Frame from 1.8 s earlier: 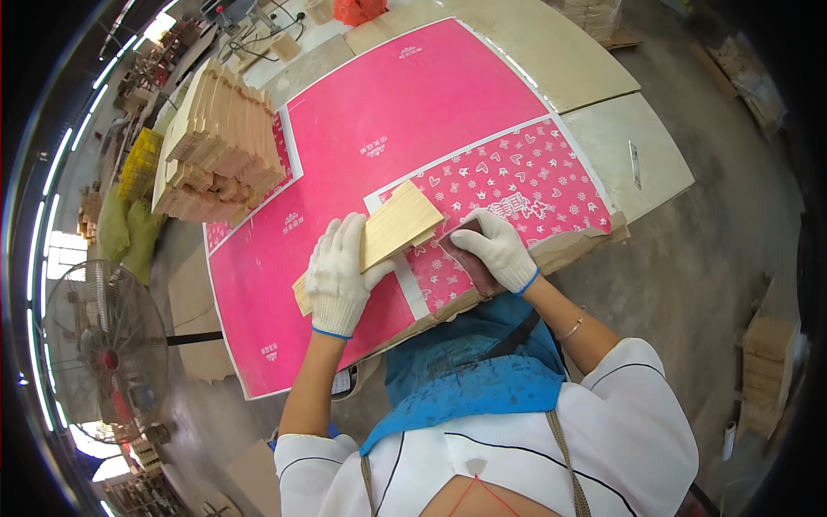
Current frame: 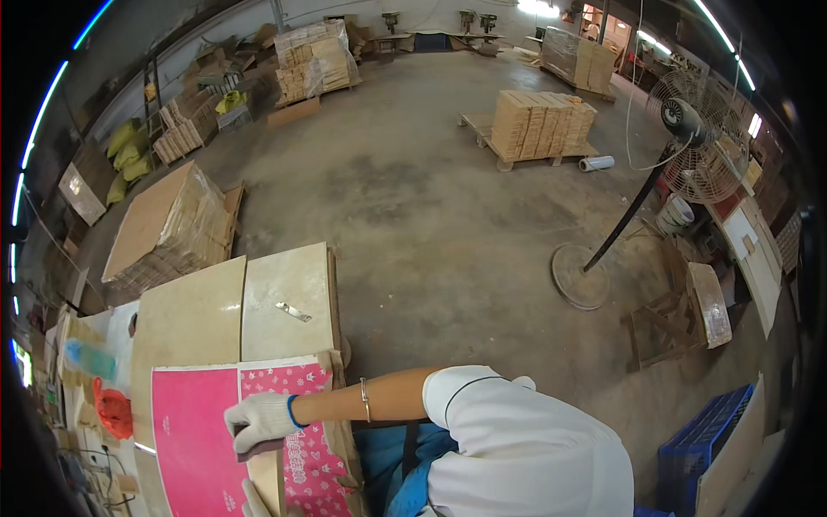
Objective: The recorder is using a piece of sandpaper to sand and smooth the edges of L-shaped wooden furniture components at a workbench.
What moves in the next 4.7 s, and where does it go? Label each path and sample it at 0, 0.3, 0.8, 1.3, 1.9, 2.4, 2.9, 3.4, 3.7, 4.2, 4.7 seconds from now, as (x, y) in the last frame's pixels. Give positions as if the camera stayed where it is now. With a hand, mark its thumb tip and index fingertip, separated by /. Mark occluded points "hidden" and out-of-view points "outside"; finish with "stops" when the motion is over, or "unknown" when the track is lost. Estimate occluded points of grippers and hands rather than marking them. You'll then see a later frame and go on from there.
dark red sandpaper: (261, 447) (280, 460) (276, 488) (284, 502) (298, 507) outside (304, 510) (252, 488) (285, 461) (261, 461) (304, 479)
notched pale wooden piece: (267, 491) (281, 506) outside outside outside outside outside outside outside outside outside
left hand: (291, 512)/(249, 487) outside/(252, 495) outside outside outside outside outside outside stops
right hand: (236, 445)/(238, 433) (254, 461)/(252, 455) (244, 473)/(245, 472) (257, 507)/(260, 497) (278, 511)/(279, 505) outside (280, 512)/(279, 508) (233, 491)/(234, 475) (260, 464)/(266, 456) (233, 460)/(242, 459) (273, 479)/(282, 470)

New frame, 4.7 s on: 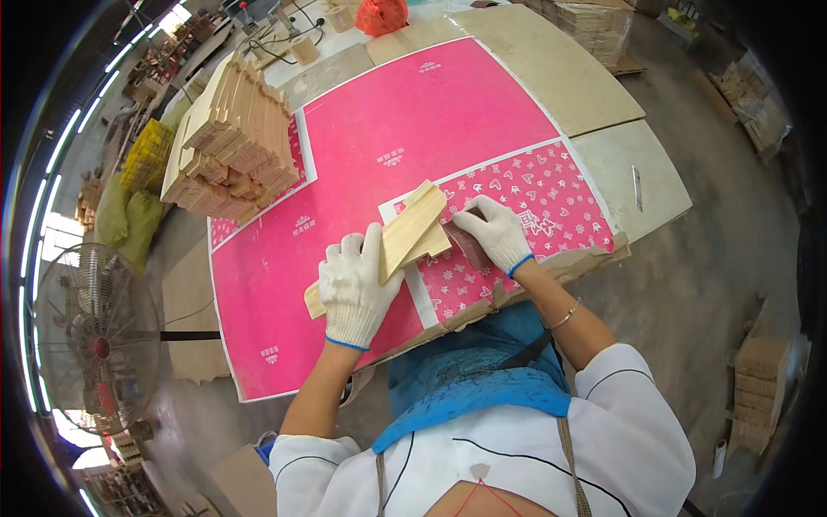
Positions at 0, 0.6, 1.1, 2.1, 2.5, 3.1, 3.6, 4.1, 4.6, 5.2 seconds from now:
dark red sandpaper: (468, 242) (429, 171) (431, 185) (447, 287) (460, 227) (460, 276) (456, 273) (468, 234) (377, 380) (489, 234)
notched pale wooden piece: (402, 235) (414, 246) (397, 280) (412, 315) (411, 316) (411, 315) (409, 313) (349, 305) (323, 310) (257, 314)
left hand: (393, 274)/(374, 226) (409, 313)/(397, 253) (404, 317)/(405, 289) (392, 314)/(431, 307) (395, 316)/(428, 308) (397, 317)/(431, 312) (396, 315)/(431, 314) (328, 314)/(368, 293) (305, 330)/(330, 308) (354, 290)/(317, 243)
right hand: (457, 207)/(465, 213) (429, 162)/(430, 167) (404, 174)/(413, 166) (438, 272)/(446, 268) (452, 206)/(458, 203) (443, 252)/(448, 245) (439, 250)/(448, 244) (454, 198)/(447, 192) (369, 367)/(365, 359) (485, 208)/(479, 205)

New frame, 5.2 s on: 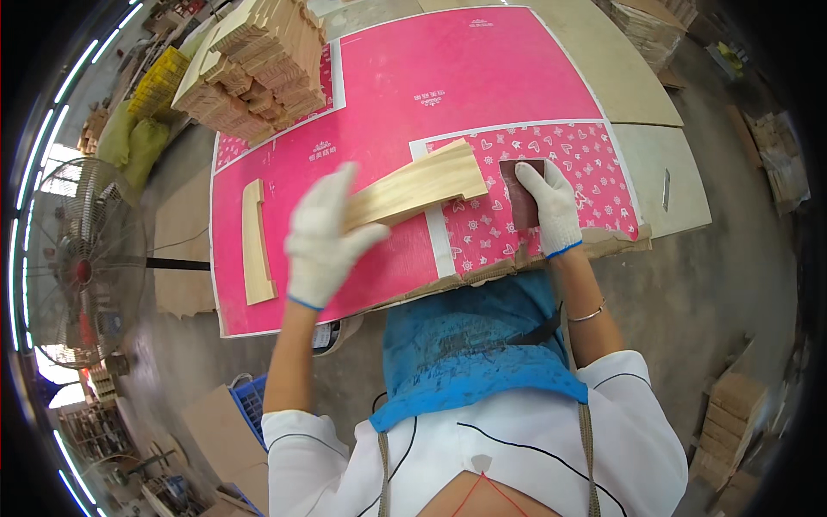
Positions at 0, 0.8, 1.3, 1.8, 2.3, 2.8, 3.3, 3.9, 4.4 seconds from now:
dark red sandpaper: (521, 194) (485, 139) (486, 132) (544, 185) (469, 142) (479, 149) (530, 176) (498, 152) (475, 131)
notched pale wooden piece: (403, 187) (418, 175) (425, 171) (434, 166) (417, 164) (419, 179) (416, 166) (432, 187) (415, 197)
left hand: (368, 226)/(338, 169) (443, 210)/(428, 153) (444, 208)/(430, 149) (420, 202)/(410, 160) (427, 209)/(406, 155) (438, 212)/(418, 163) (431, 194)/(401, 148) (438, 219)/(434, 184) (410, 238)/(396, 165)
right hand: (523, 166)/(514, 163) (478, 121)/(478, 123) (479, 111)/(474, 116) (544, 157)/(534, 159) (460, 127)/(459, 132) (464, 120)/(459, 130) (528, 147)/(525, 151) (491, 120)/(500, 115) (459, 109)/(468, 106)

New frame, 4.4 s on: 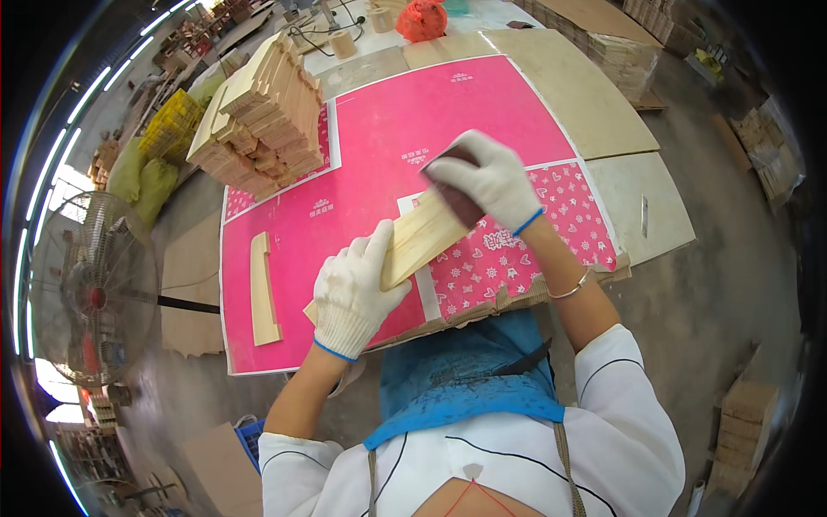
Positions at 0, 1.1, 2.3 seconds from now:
dark red sandpaper: (452, 187) (446, 221) (433, 271)
notched pale wooden piece: (398, 251) (379, 312) (350, 243)
left hand: (400, 286)/(385, 222) (393, 281)/(396, 248) (383, 272)/(371, 255)
right hand: (437, 169)/(446, 165) (431, 196)/(445, 189) (418, 247)/(428, 236)

